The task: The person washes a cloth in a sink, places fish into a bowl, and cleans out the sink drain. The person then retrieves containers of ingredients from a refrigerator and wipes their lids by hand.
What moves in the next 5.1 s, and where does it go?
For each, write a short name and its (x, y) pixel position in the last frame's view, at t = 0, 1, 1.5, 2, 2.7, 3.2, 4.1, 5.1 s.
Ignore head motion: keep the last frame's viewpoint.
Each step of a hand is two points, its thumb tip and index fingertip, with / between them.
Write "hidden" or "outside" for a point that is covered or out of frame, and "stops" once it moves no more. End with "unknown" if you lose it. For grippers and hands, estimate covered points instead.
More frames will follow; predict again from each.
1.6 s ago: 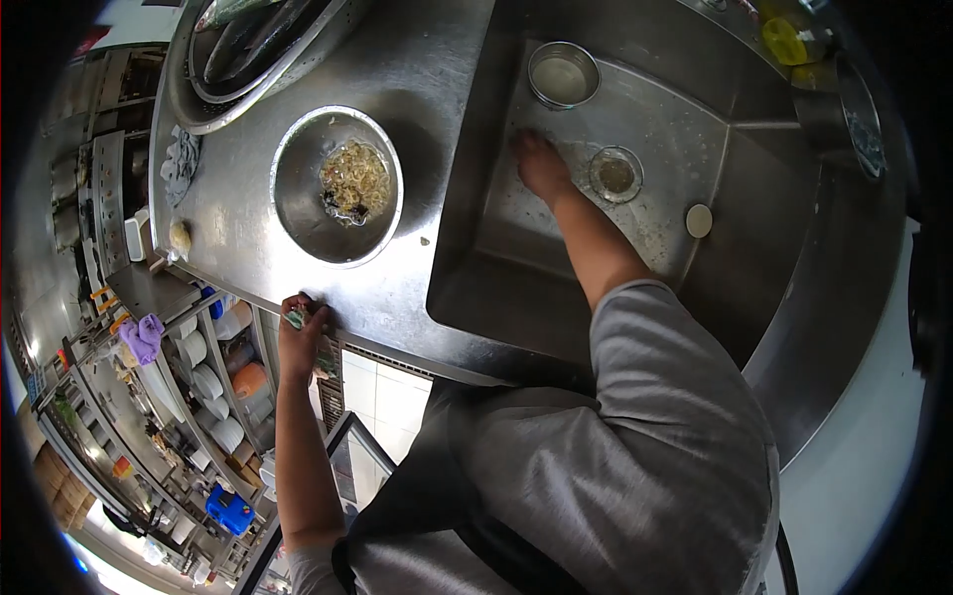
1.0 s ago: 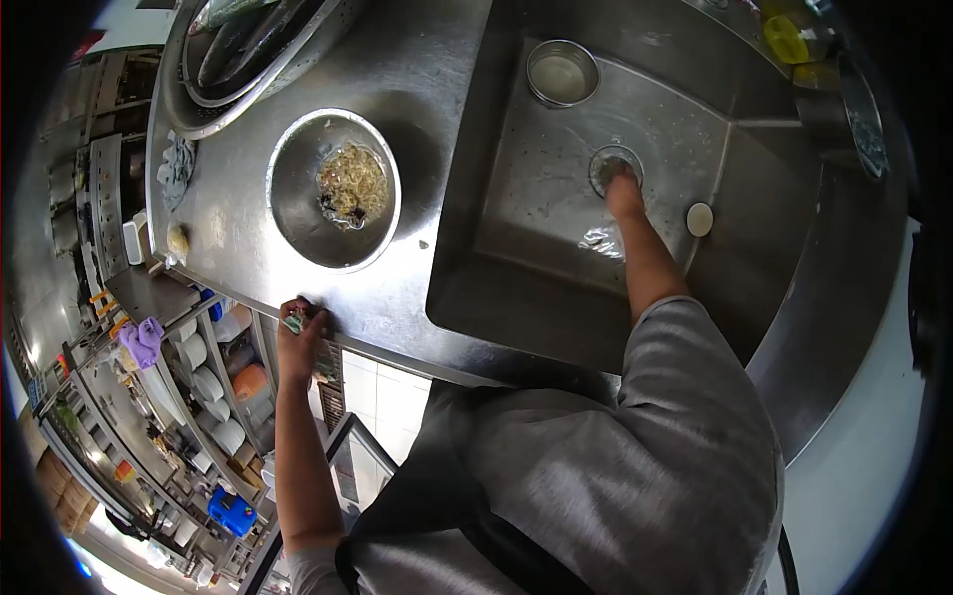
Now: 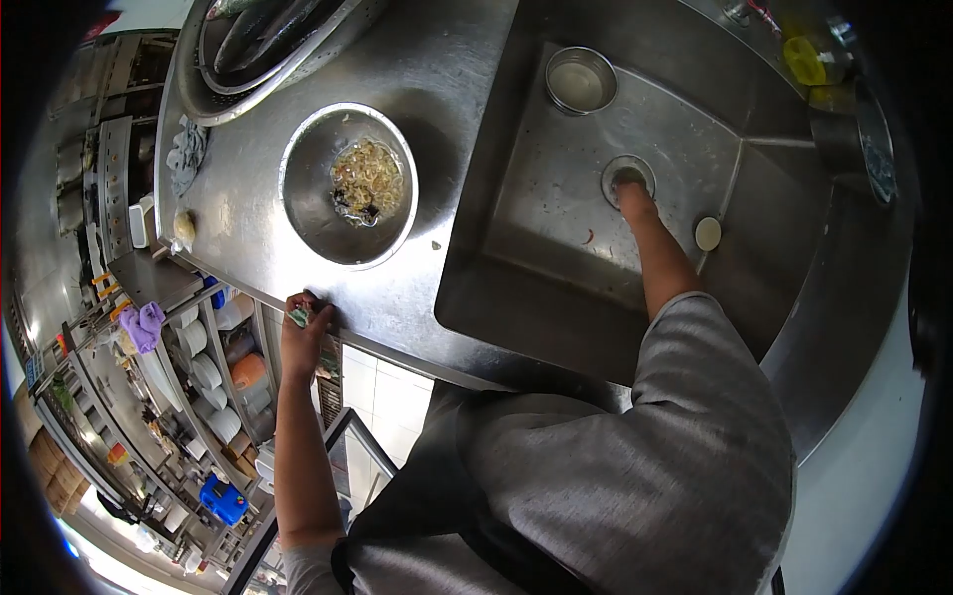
pink and green cloth: (301, 317) (314, 332) (313, 335) (304, 318) (301, 317) (301, 317) (315, 331) (313, 329)
right hand: (617, 188)/(621, 189) (357, 206)/(326, 197) (654, 149)/(653, 150) (619, 176)/(623, 171) (618, 186)/(619, 176) (617, 186)/(615, 181) (320, 251)/(308, 236) (742, 86)/(767, 59)

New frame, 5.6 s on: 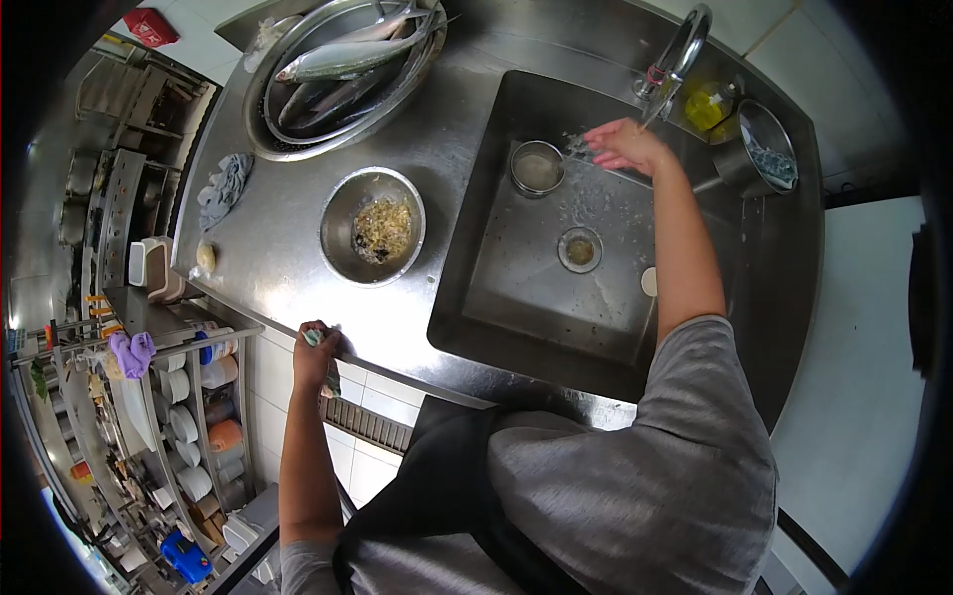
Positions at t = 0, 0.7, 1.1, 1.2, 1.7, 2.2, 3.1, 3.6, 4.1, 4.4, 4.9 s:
pink and green cloth: (320, 354) (319, 351) (320, 354) (319, 354) (321, 354) (380, 484) (405, 573) (448, 587) (472, 581) outside outside
left hand: (335, 336)/(325, 330) (336, 335)/(325, 329) (335, 336)/(325, 330) (335, 336)/(326, 330) (334, 336)/(323, 330) (380, 470)/(366, 467) (393, 585)/(399, 573) outside/(437, 592) (467, 592)/(460, 585) outside outside
right hand: (593, 135)/(587, 139) (649, 87)/(652, 94) (658, 92)/(657, 99) (658, 95)/(655, 99) (563, 302)/(561, 298) (447, 311)/(457, 307) (336, 505)/(333, 503) (268, 490)/(269, 487) (363, 530)/(359, 528) (416, 592)/(412, 590) (506, 594)/(504, 590)

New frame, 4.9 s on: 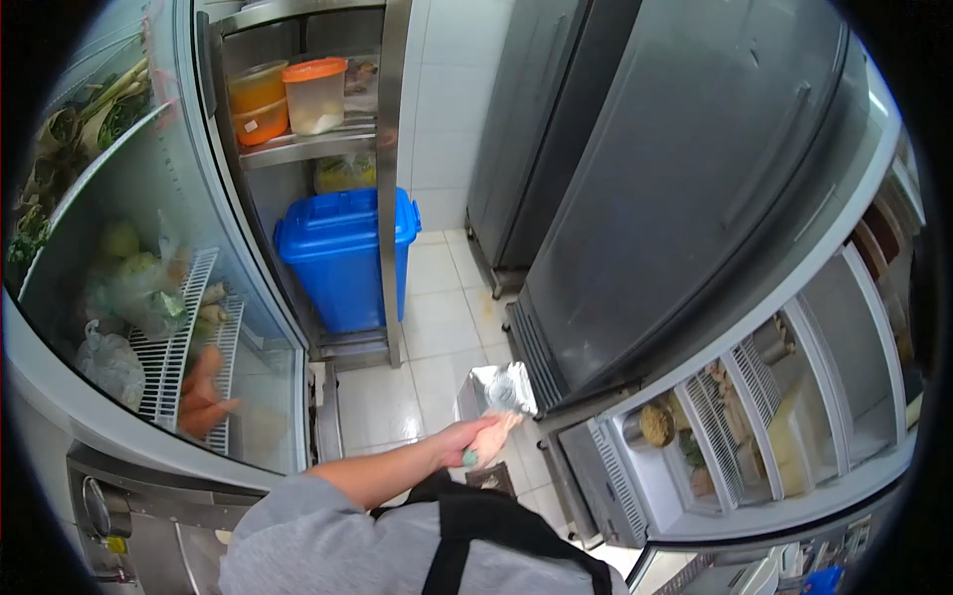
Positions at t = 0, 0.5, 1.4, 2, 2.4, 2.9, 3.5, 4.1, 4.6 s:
pink and green cloth: (488, 440) (458, 366) (335, 309) (364, 251) (458, 301) (613, 383) (613, 327) (514, 310) (378, 237)
tall container with orange lid: (316, 95) (316, 95) (312, 94) (368, 129) (559, 239) (697, 332) (868, 372) (912, 320) hidden
left hand: (498, 420)/(512, 427) (457, 347)/(460, 343) (322, 294)/(327, 292) (340, 213)/(364, 212) (481, 215)/(519, 227) (640, 329)/(656, 364) (621, 292)/(632, 295) (512, 278)/(514, 267) (365, 229)/(350, 222)
right hand: (564, 508)/(568, 504) (570, 457)/(573, 457) (315, 85)/(328, 64) (381, 142)/(395, 119) (571, 279)/(596, 262) (701, 388)/(731, 373) (873, 412)/(891, 407) unknown

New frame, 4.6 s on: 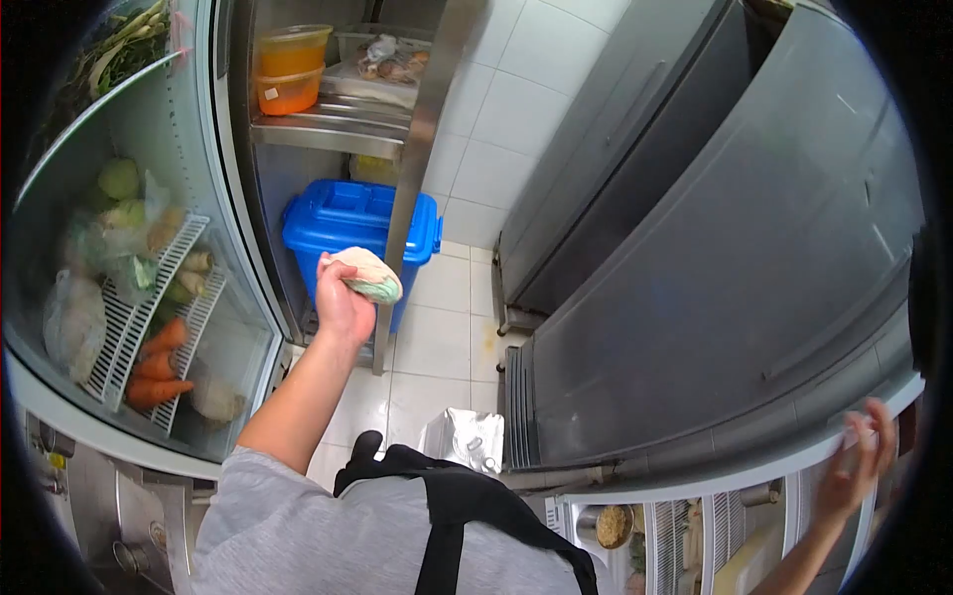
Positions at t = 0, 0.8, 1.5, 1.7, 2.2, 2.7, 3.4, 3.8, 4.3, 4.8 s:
pink and green cloth: (366, 275) (226, 211) (360, 76) (379, 87) (398, 83) (442, 100) (321, 98) (326, 162) (394, 359) (294, 455)
clear bag of mushrooms: (393, 61) (393, 61) (371, 81) stops
yellow sauce tub with white label: (292, 51) (292, 51) (292, 51) (292, 51) (292, 51) (303, 44) (308, 30) (310, 82) (340, 320) (225, 516)
left hand: (351, 263)/(341, 246) (211, 205)/(232, 194) (370, 92)/(351, 69) (380, 99)/(371, 73) (409, 96)/(398, 79) (311, 44)/(299, 28) (301, 34)/(292, 27) (291, 98)/(274, 90) (340, 368)/(305, 318) (213, 522)/(230, 496)
right hand: (845, 440)/(854, 419) (486, 108)/(485, 93) (436, 66)/(440, 42) (459, 67)/(467, 58) (456, 108)/(465, 95) (435, 113)/(453, 97) (331, 112)/(325, 84) (325, 132)/(312, 130) (376, 309)/(344, 319) (270, 426)/(268, 447)

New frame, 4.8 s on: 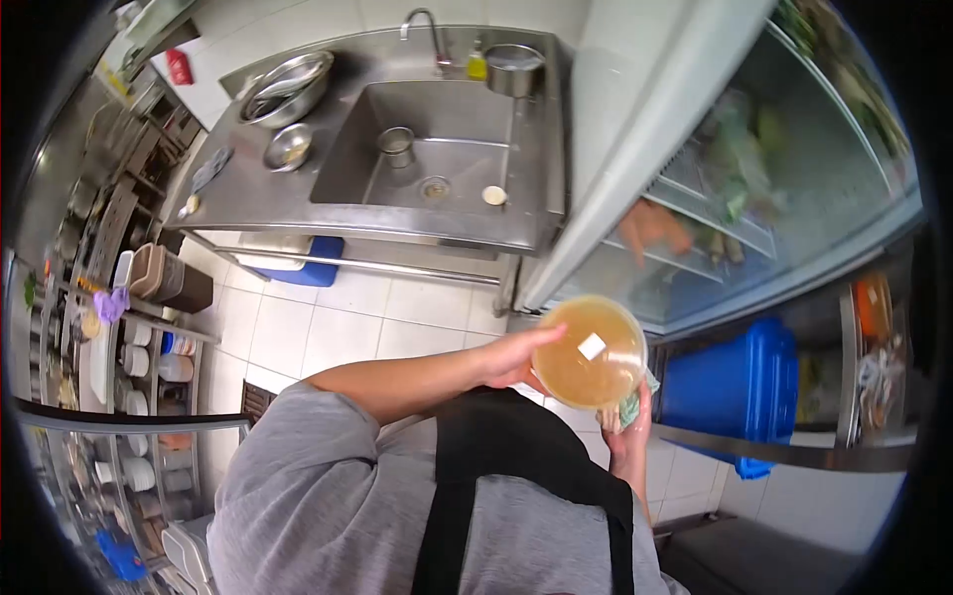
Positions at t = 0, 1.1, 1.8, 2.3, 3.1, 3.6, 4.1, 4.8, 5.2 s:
pink and green cloth: (625, 408) (600, 494) (574, 563) (610, 544) (681, 495) (623, 363) (757, 292) (726, 313) (664, 297)
yellow sauce tub with white label: (590, 353) (264, 196) stops
orange sauce tub: (873, 305) (873, 305) (873, 305) (880, 312) (831, 369) (607, 302) (299, 199) (316, 148) (349, 149)
clear round plastic lid: (887, 301) (887, 301) (887, 301) (888, 306) (848, 357) (612, 294) (285, 179) (299, 128) (333, 128)
left hand: (574, 331)/(586, 340) (301, 209)/(299, 210) (827, 358)/(841, 344) (883, 322)/(887, 302) (820, 368)/(825, 335) (561, 312)/(562, 272) (271, 222)/(267, 199) (283, 162)/(280, 149) (315, 161)/(311, 151)
right hand: (654, 386)/(629, 378) (596, 486)/(601, 490) (566, 551)/(565, 551) (558, 549)/(554, 546) (682, 496)/(678, 481) (641, 324)/(620, 309) (773, 283)/(778, 273) (748, 314)/(740, 304) unknown

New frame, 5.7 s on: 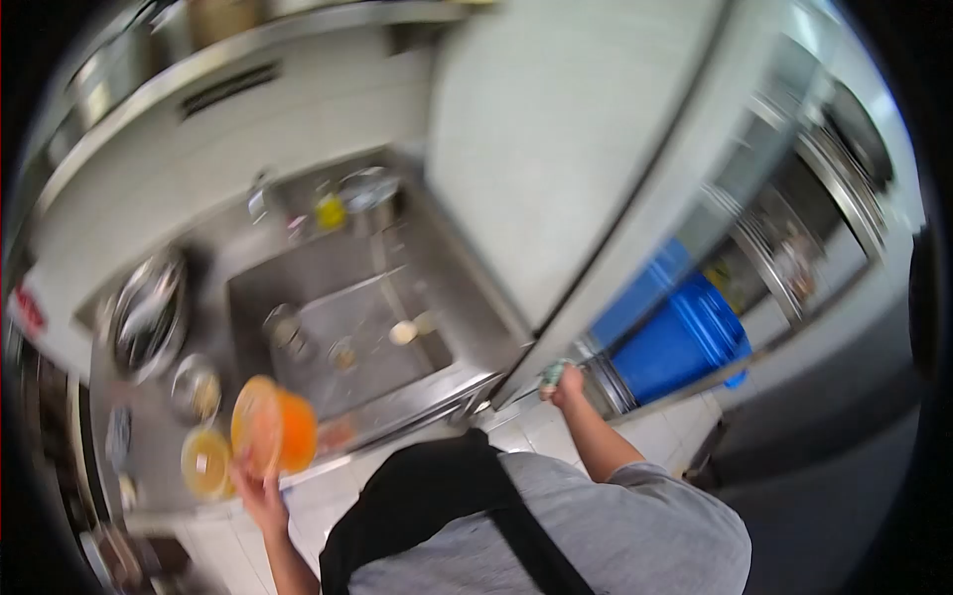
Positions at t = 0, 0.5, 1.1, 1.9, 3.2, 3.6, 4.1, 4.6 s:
pink and green cloth: (552, 379) (449, 443) (468, 347) (474, 345) (474, 345) (474, 345) (474, 345) hidden
orange sauce tub: (277, 430) (225, 488) (209, 459) (211, 455) (219, 449) (211, 436) stops
clear round plastic lid: (256, 427) (207, 487) (194, 458) (207, 454) (184, 454) (226, 391) (248, 339) (265, 262)
left hand: (273, 468)/(249, 451) (248, 518)/(227, 513) (233, 488)/(216, 485) (238, 478)/(194, 465) (241, 480)/(217, 460) (235, 476)/(207, 454) (250, 343)/(256, 335) (263, 270)/(264, 269)
right hand: (567, 359)/(561, 360) (424, 426)/(417, 442) (434, 357)/(435, 333) (214, 422)/(218, 412) (207, 410)/(205, 404) (275, 374)/(274, 365) (297, 378)/(283, 353) (312, 246)/(308, 231)

